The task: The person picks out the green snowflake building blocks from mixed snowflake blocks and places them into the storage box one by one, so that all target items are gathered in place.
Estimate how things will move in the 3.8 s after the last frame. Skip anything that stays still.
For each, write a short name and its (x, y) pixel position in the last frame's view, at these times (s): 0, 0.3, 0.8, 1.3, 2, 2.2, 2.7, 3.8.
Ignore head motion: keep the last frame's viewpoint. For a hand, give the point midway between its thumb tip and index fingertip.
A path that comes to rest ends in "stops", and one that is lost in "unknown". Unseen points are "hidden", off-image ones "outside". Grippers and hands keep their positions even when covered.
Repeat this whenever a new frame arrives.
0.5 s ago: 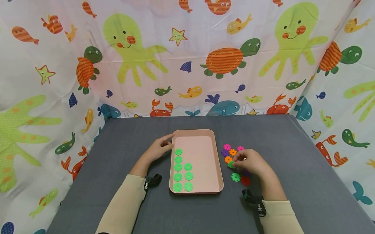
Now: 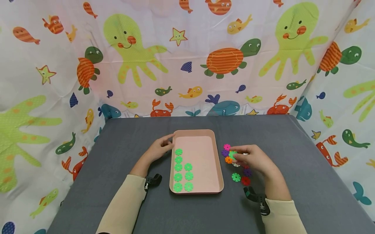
green snowflake block: (233, 155) (221, 144) (195, 140) (188, 156) (188, 160) stops
green snowflake block: (236, 177) (236, 177) (236, 177) (236, 177) (236, 177) (236, 177) (236, 177) (234, 168)
right hand: (232, 152) (221, 143) (196, 141) (189, 156) (196, 151) (207, 151) (233, 167) (231, 165)

